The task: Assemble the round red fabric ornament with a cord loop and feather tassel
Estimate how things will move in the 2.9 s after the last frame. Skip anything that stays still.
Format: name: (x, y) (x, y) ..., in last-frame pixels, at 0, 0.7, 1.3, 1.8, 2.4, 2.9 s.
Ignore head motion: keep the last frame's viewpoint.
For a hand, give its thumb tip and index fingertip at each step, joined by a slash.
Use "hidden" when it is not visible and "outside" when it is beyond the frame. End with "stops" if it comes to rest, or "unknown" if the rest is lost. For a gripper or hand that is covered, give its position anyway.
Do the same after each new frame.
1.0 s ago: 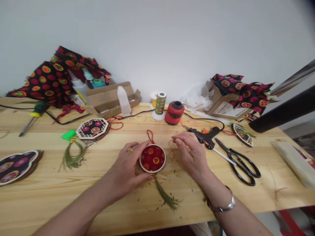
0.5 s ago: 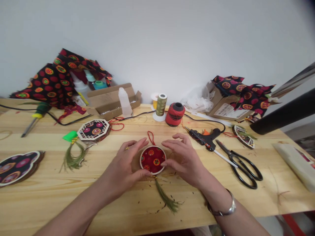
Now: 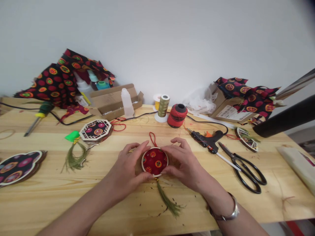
left hand: (151, 170)/(148, 142) (153, 170)/(150, 142) (155, 171)/(152, 143) (155, 171)/(153, 142) (153, 172)/(152, 145) (151, 179)/(151, 149)
right hand: (161, 171)/(158, 150) (178, 152)/(168, 145) (182, 156)/(168, 150) (166, 167)/(162, 149) (162, 170)/(157, 152) (162, 170)/(159, 149)

